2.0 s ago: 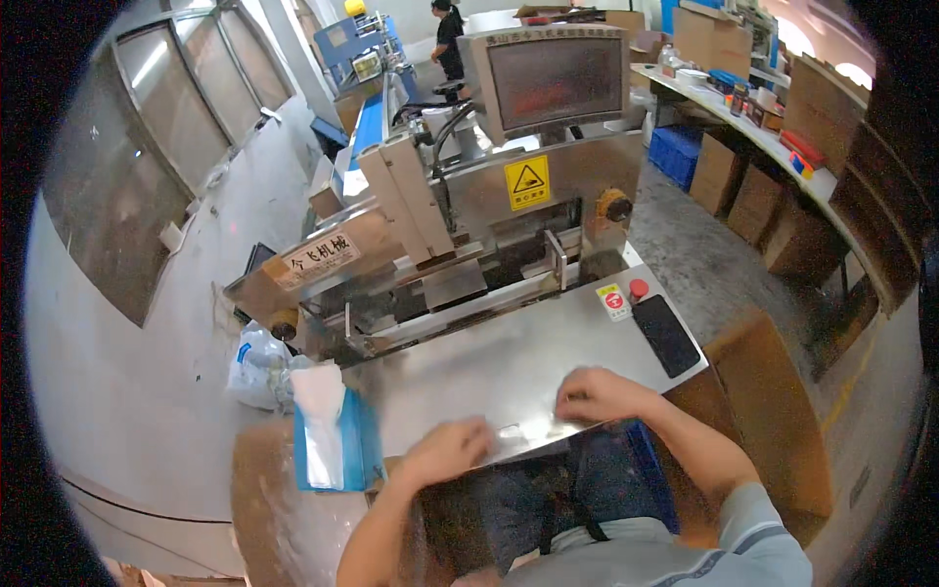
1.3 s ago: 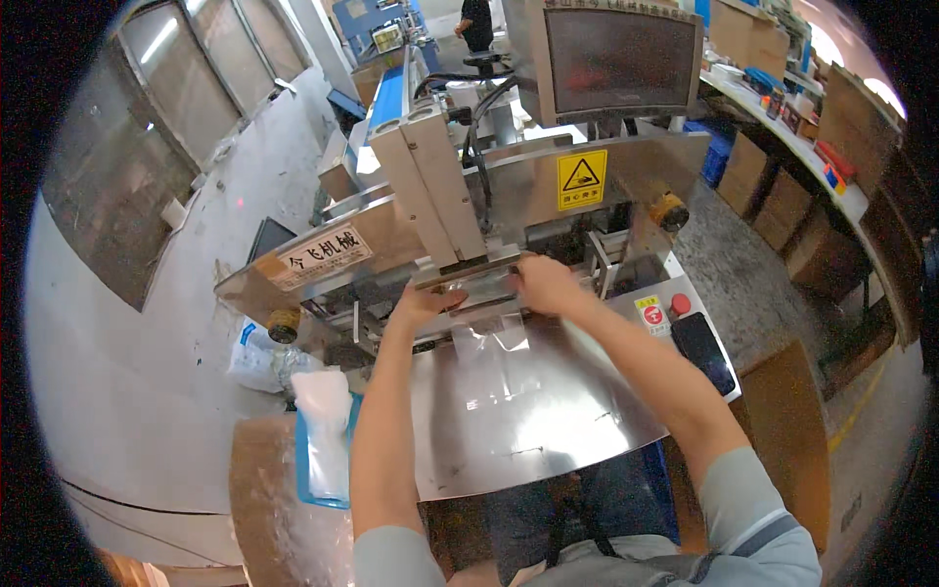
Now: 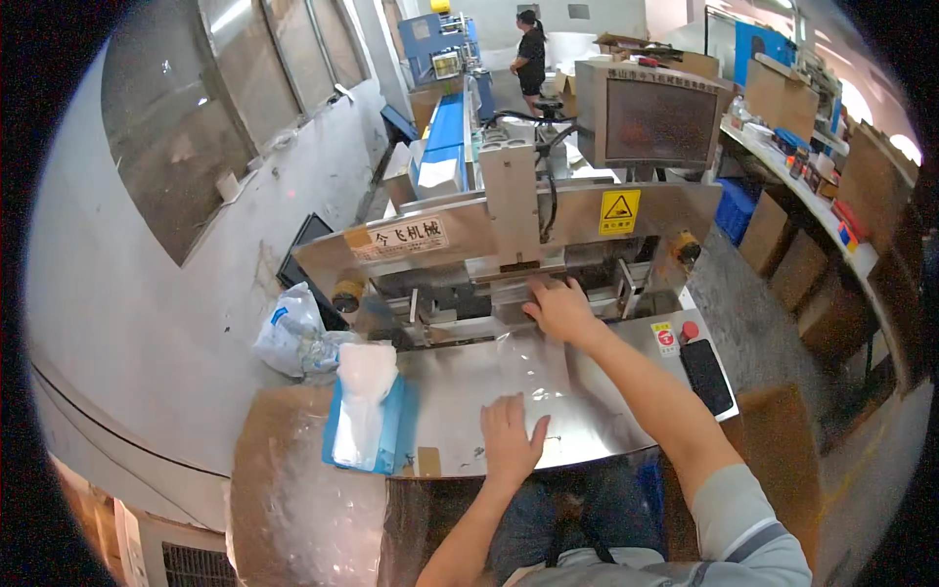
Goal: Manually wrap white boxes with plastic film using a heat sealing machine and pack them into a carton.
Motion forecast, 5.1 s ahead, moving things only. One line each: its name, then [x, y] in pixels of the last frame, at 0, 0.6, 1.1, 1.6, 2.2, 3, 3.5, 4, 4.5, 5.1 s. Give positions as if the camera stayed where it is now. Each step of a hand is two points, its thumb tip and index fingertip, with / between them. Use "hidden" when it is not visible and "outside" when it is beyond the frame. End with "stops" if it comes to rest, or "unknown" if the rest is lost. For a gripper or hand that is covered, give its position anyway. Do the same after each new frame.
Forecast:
white tissue pack: hidden [530, 348] [530, 348] [537, 348] [566, 415] [809, 473] [733, 569] stops
left hand: [550, 422]/[524, 398] [519, 415]/[482, 392] [528, 403]/[492, 380] [519, 370]/[512, 357] [538, 409]/[528, 389] [535, 344]/[528, 331] [569, 417]/[553, 393] stops
right hand: [531, 308]/[539, 281] [550, 308]/[559, 287] [587, 361]/[590, 348] [569, 339]/[564, 332] [588, 418]/[585, 395] [797, 492]/[824, 468] [733, 572]/[737, 562] [726, 565]/[728, 563] [725, 576]/[737, 564] [733, 572]/[748, 556]

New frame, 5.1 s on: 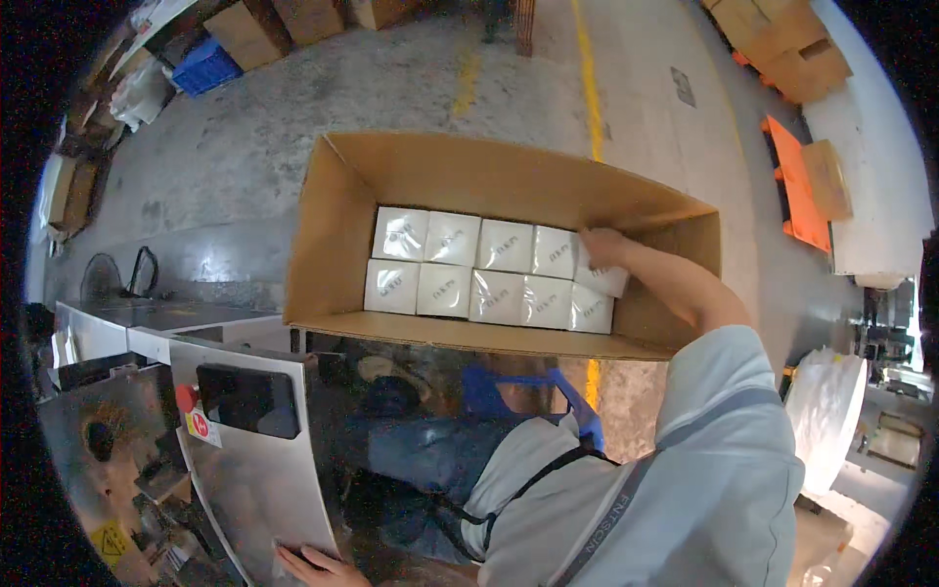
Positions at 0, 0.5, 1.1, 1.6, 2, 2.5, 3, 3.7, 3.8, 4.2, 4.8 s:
clear plastic bag: hidden hidden hidden hidden hidden outside outside outside outside [392, 584] outside
left hand: [307, 549]/[284, 547] [307, 551]/[283, 547] [313, 546]/[290, 547] outside outside outside outside outside outside outside/[388, 586] outside
right hand: [599, 265]/[589, 236] [607, 284]/[602, 265] [475, 275]/[473, 267] [374, 330]/[336, 287] [381, 276]/[344, 244] [386, 288]/[353, 265] [362, 287]/[338, 252] outside outside [387, 578]/[380, 562] [407, 578]/[398, 572]

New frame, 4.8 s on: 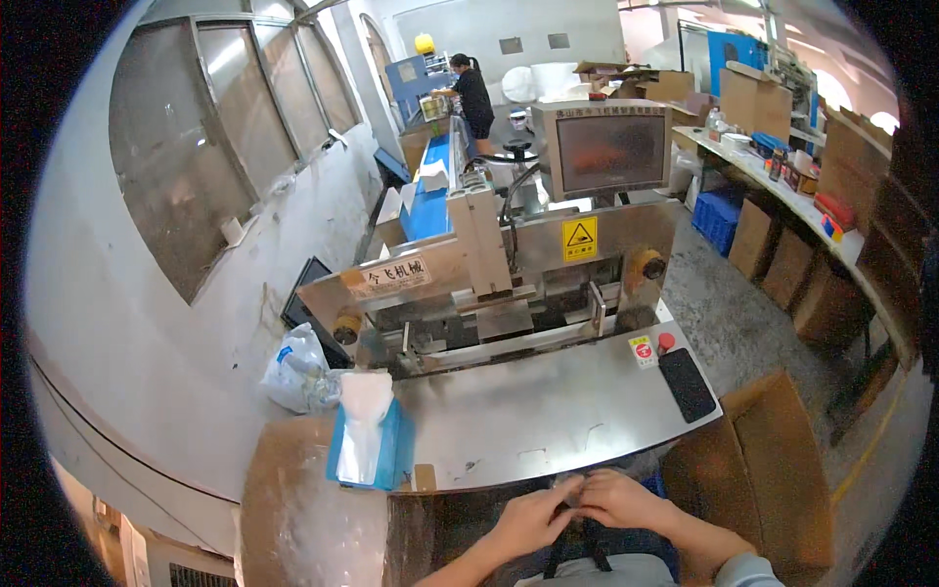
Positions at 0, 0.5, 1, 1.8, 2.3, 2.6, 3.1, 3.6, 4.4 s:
clear plastic bag: [574, 503] [571, 515] [547, 458] [510, 387] [514, 384] [513, 381] [515, 381] hidden hidden
left hand: [579, 509]/[580, 490] [554, 503]/[553, 504] [512, 454]/[514, 456] [499, 336]/[494, 327] [542, 438]/[518, 416] [541, 437]/[520, 416] [542, 442]/[520, 418] [511, 430]/[470, 414] [500, 401]/[473, 391]
right hand: [584, 514]/[589, 507] [612, 512]/[602, 510] [593, 452]/[593, 453] [518, 352]/[516, 324] [513, 353]/[517, 323] [516, 352]/[521, 322] [513, 342]/[518, 316] [514, 337]/[519, 316] [559, 377]/[558, 371]

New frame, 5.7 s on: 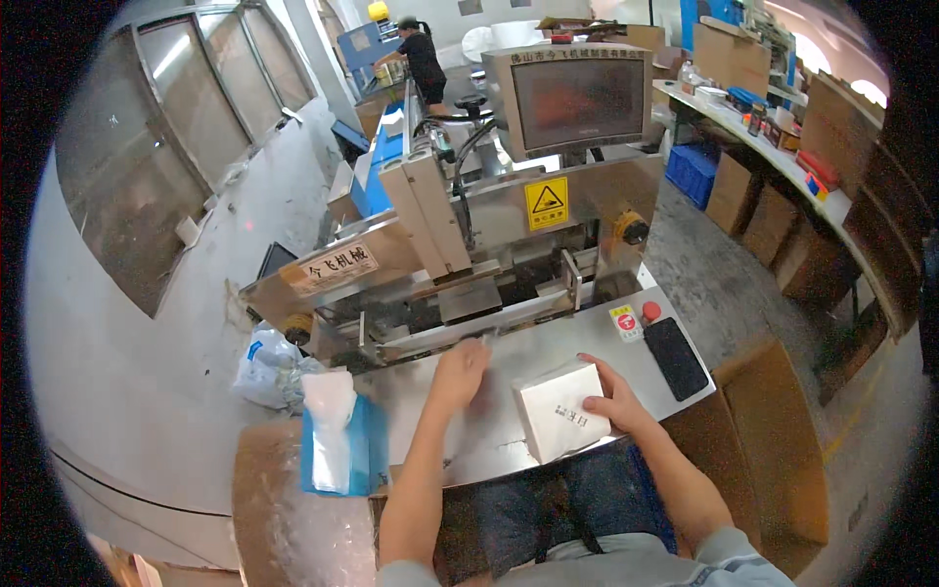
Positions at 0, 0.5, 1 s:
left hand: [487, 351]/[484, 347] [273, 539]/[249, 541] [536, 419]/[506, 395]

